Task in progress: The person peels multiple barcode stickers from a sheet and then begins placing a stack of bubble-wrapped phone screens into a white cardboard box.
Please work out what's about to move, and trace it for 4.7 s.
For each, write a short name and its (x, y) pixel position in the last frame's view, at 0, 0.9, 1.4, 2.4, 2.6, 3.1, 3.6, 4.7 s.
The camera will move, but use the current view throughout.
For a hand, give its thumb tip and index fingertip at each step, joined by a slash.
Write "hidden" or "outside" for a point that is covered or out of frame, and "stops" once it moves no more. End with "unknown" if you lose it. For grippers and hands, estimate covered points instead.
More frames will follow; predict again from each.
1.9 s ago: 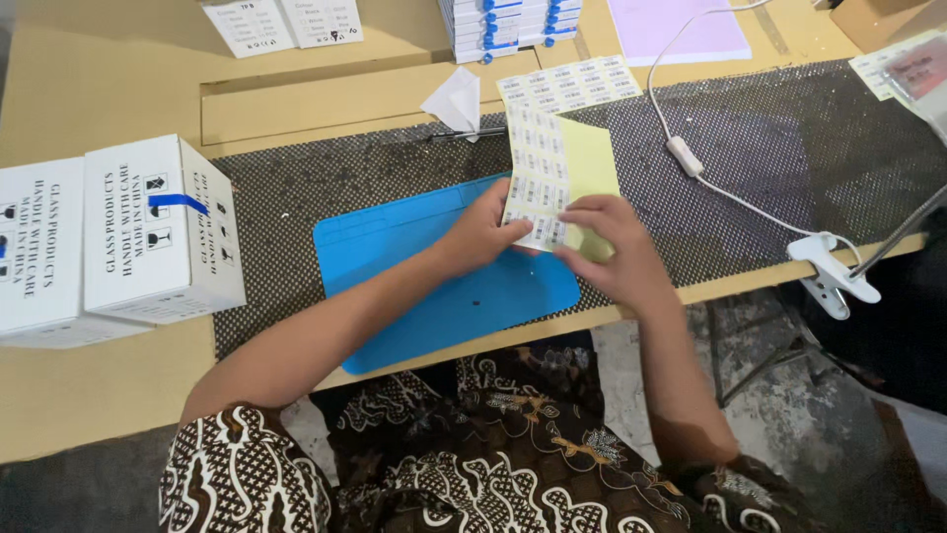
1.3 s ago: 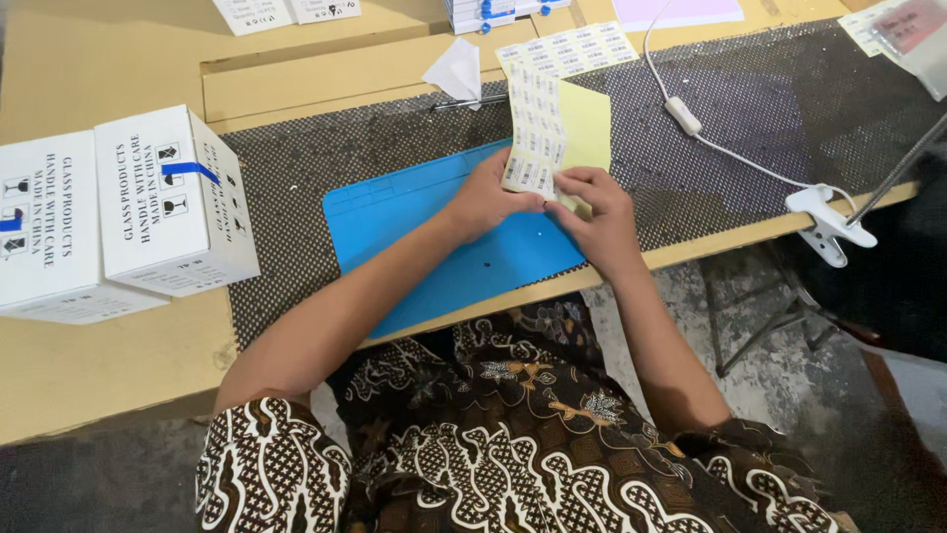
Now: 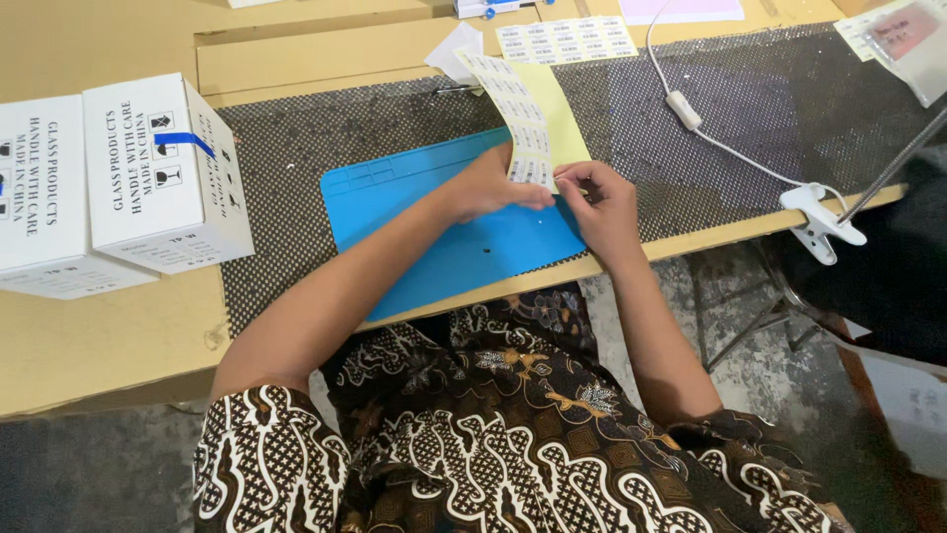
yellow barcode sticker sheet: (536, 118) (552, 124) (553, 123) (549, 126) (547, 129) (548, 126) (533, 136) (542, 144)
small white barcode sticker: (558, 181) (661, 248) (652, 255) (645, 257) (639, 262) stops
small white barcode sticker: hidden hidden hidden hidden hidden hidden (536, 172) (639, 255)
left hand: (555, 203)/(553, 165) (543, 184)/(544, 158) (544, 182)/(543, 159) (540, 185)/(548, 165) (540, 190)/(551, 167) (535, 193)/(554, 170) (551, 192)/(531, 173) (524, 190)/(529, 184)
right hand: (559, 188)/(564, 191) (654, 265)/(657, 258) (644, 274)/(646, 257) (641, 273)/(637, 262) (610, 251)/(608, 236) (549, 185)/(552, 154) (539, 187)/(542, 171) (639, 270)/(639, 252)

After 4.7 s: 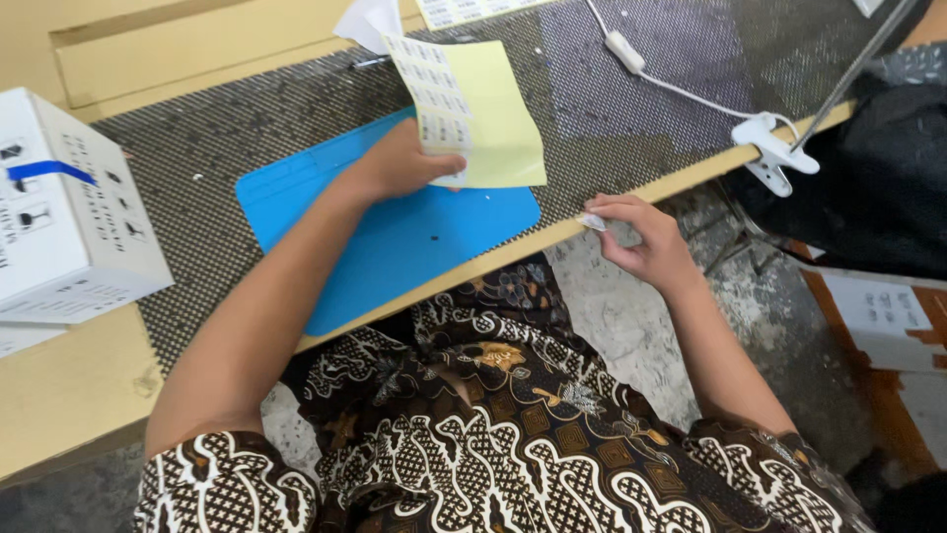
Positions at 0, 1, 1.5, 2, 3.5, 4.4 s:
yellow barcode sticker sheet: (473, 116) (474, 116) (471, 113) (473, 92) (487, 90) (466, 126)
left hand: (462, 169)/(467, 162) (479, 167)/(458, 148) (469, 171)/(473, 143) (468, 182)/(477, 144) (442, 146)/(458, 129) (440, 143)/(451, 111)
right hand: (594, 236)/(591, 219) (585, 249)/(580, 229) (553, 243)/(552, 230) (482, 153)/(484, 117) (524, 149)/(530, 146) (581, 251)/(569, 231)

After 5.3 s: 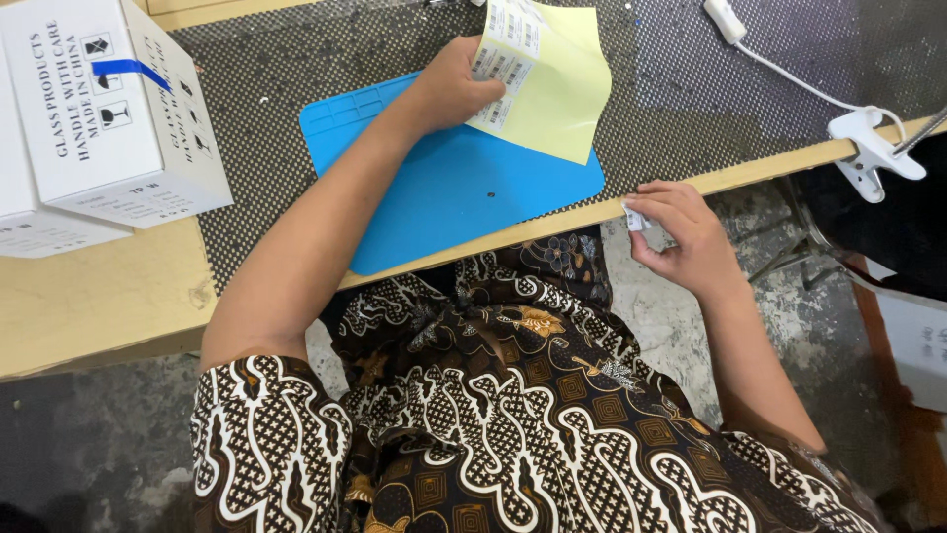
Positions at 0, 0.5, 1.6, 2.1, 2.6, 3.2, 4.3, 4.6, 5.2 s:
yellow barcode sticker sheet: (542, 80) (533, 83) (524, 69) (552, 49) (560, 33) (553, 40) (559, 37) (561, 50) (558, 67)
small white barcode sticker: hidden hidden hidden hidden hidden (528, 97) (554, 133) (610, 209) (623, 217)
left hand: (512, 89)/(530, 54) (509, 87)/(533, 67) (518, 30)/(541, 47) (537, 128)/(540, 97) (522, 133)/(534, 98) (515, 135)/(524, 103) (513, 124)/(530, 89) (510, 117)/(538, 74) (514, 121)/(541, 78)
right hand: (631, 238)/(625, 211) (635, 241)/(625, 216) (501, 140)/(518, 112) (519, 135)/(538, 115) (513, 130)/(530, 115) (524, 120)/(535, 121) (559, 159)/(568, 161) (611, 237)/(611, 201) (621, 240)/(623, 209)

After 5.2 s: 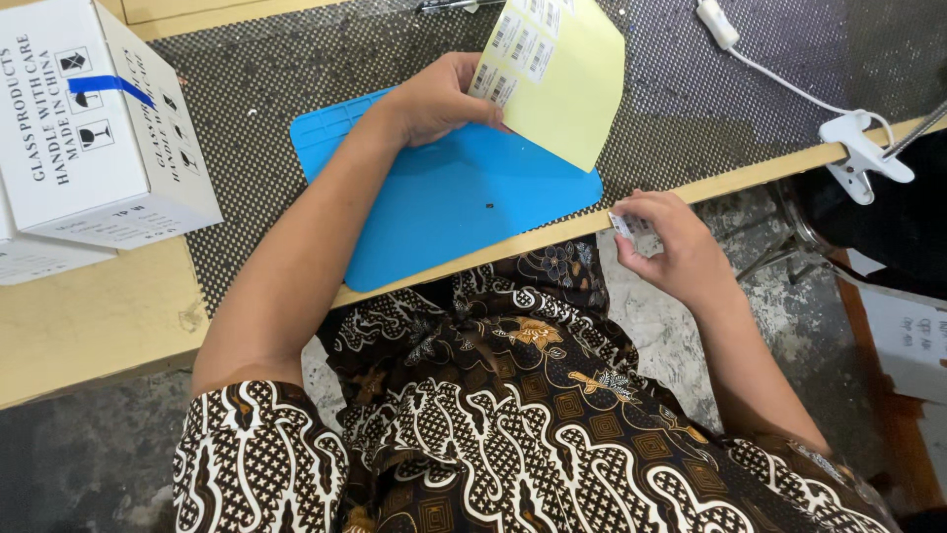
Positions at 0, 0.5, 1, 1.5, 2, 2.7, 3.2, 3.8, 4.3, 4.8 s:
yellow barcode sticker sheet: (553, 77) (554, 73) (554, 73) (555, 87) (533, 132) (521, 129) (513, 120) (509, 124) (498, 121) (513, 115)
small white barcode sticker: (620, 225) (618, 223) (618, 225) (611, 243) (609, 238) (606, 230) stops
small white barcode sticker: hidden hidden hidden hidden hidden hidden hidden (483, 191) (505, 182) (603, 217)
left hand: (509, 131)/(535, 88) (511, 132)/(535, 92) (508, 128)/(532, 87) (529, 132)/(541, 102) (496, 175)/(490, 172) (479, 200)/(479, 186) (486, 200)/(476, 203) (483, 210)/(471, 216) (475, 215)/(464, 223) (477, 213)/(461, 222)
right hand: (618, 247)/(620, 217) (616, 247)/(617, 218) (616, 247)/(616, 221) (614, 255)/(606, 230) (609, 260)/(598, 230) (497, 212)/(489, 195) (491, 208)/(492, 193) (487, 211)/(488, 198) (506, 200)/(519, 202) (605, 234)/(604, 209)

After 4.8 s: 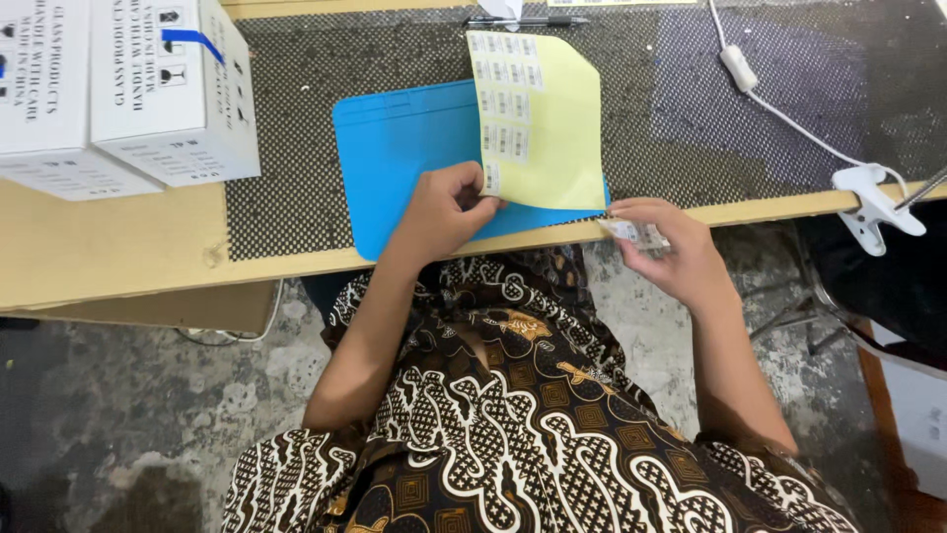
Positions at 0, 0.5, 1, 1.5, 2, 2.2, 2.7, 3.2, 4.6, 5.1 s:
yellow barcode sticker sheet: (542, 121) (535, 120) (535, 119) (533, 118) (532, 132) (519, 130) (520, 136) (522, 131) (504, 127) (504, 137)
small white barcode sticker: (490, 179) (491, 179) (490, 174) (489, 175) (500, 202) (504, 203) (587, 216) (586, 234) hidden hidden
left hand: (496, 209)/(480, 214) (495, 209)/(479, 216) (496, 207)/(481, 210) (494, 206)/(479, 209) (505, 217)/(501, 225) (509, 220)/(510, 228) (504, 219)/(502, 221) (505, 218)/(499, 220) (511, 225)/(500, 219) (509, 201)/(493, 231)
right hand: (616, 245)/(616, 219) (611, 254)/(615, 223) (607, 257)/(602, 227) (598, 261)/(598, 221) (505, 223)/(499, 203) (513, 220)/(507, 211) (596, 232)/(597, 220) (590, 249)/(587, 235) (510, 203)/(506, 171) (515, 209)/(508, 186)

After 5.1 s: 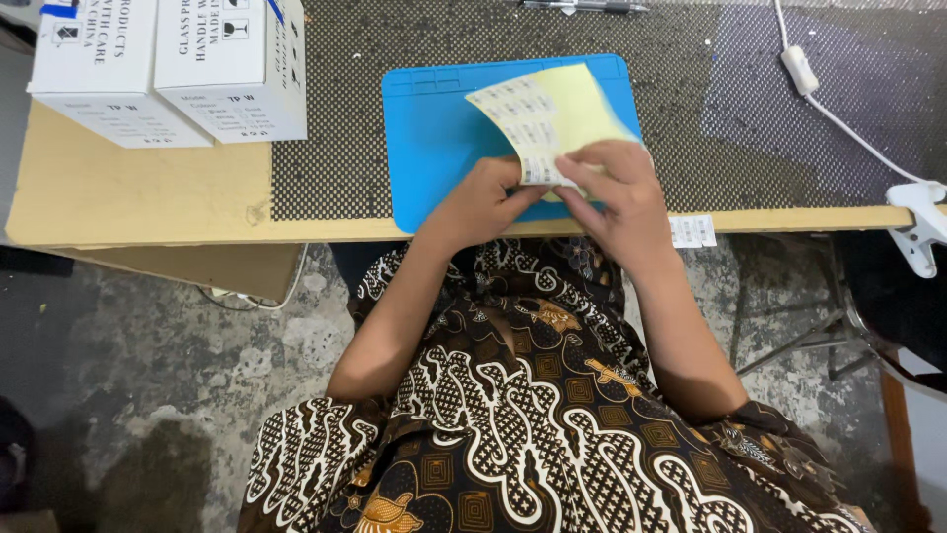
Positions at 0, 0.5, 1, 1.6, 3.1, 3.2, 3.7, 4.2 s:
yellow barcode sticker sheet: (559, 118) (575, 116) (556, 120) (558, 121) (559, 122) (560, 117) (530, 115) (537, 122)
small white barcode sticker: (559, 169) (585, 163) (619, 219) (619, 231) stops
small white barcode sticker: hidden hidden (535, 140) (536, 142) (540, 145) (542, 145) (540, 167) (552, 158)
left hand: (558, 184)/(537, 213) (548, 184)/(558, 194) (546, 176)/(544, 195) (548, 175)/(535, 201) (555, 176)/(513, 206) (553, 181)/(514, 209) (543, 205)/(508, 216) (542, 198)/(508, 213)
right hand: (560, 194)/(558, 170) (594, 182)/(597, 183) (623, 240)/(616, 214) (617, 246)/(611, 220) (603, 237)/(603, 211) (586, 221)/(584, 196) (547, 187)/(537, 175) (564, 169)/(556, 166)

